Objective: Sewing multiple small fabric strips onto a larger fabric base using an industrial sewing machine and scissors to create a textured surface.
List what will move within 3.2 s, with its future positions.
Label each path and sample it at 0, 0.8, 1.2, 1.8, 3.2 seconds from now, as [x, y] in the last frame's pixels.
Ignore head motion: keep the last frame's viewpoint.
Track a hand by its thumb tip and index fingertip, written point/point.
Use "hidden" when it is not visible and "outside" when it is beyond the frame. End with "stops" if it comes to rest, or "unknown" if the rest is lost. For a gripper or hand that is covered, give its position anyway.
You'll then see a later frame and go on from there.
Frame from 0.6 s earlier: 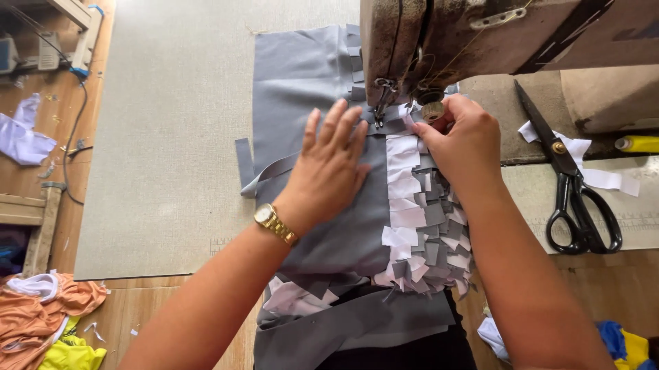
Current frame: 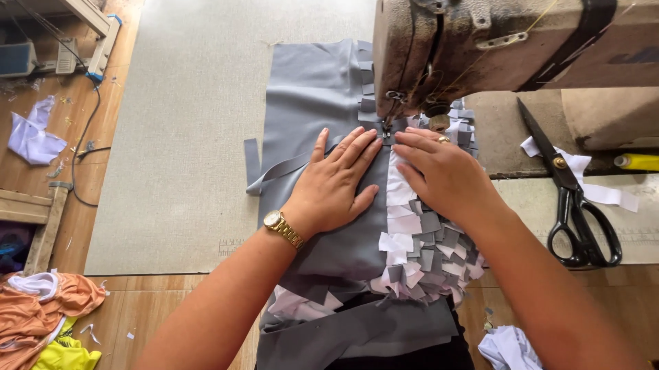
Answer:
black tailor scissors: [568, 187] [568, 187] [568, 187] [568, 187] [425, 223]
gray fabric base with sewn gray and white strips: [366, 180] [364, 178] [364, 174] [367, 168] [354, 171]
long narrow gray fabric strip: [276, 172] [276, 172] [276, 172] [276, 172] [308, 126]
left hand: [376, 191]/[379, 142] [375, 190]/[376, 141] [376, 190]/[376, 140] [374, 182]/[375, 132] [334, 118]/[314, 138]
right hand: [400, 164]/[393, 146] [405, 165]/[398, 146] [404, 166]/[398, 147] [405, 160]/[398, 138] [472, 237]/[437, 262]

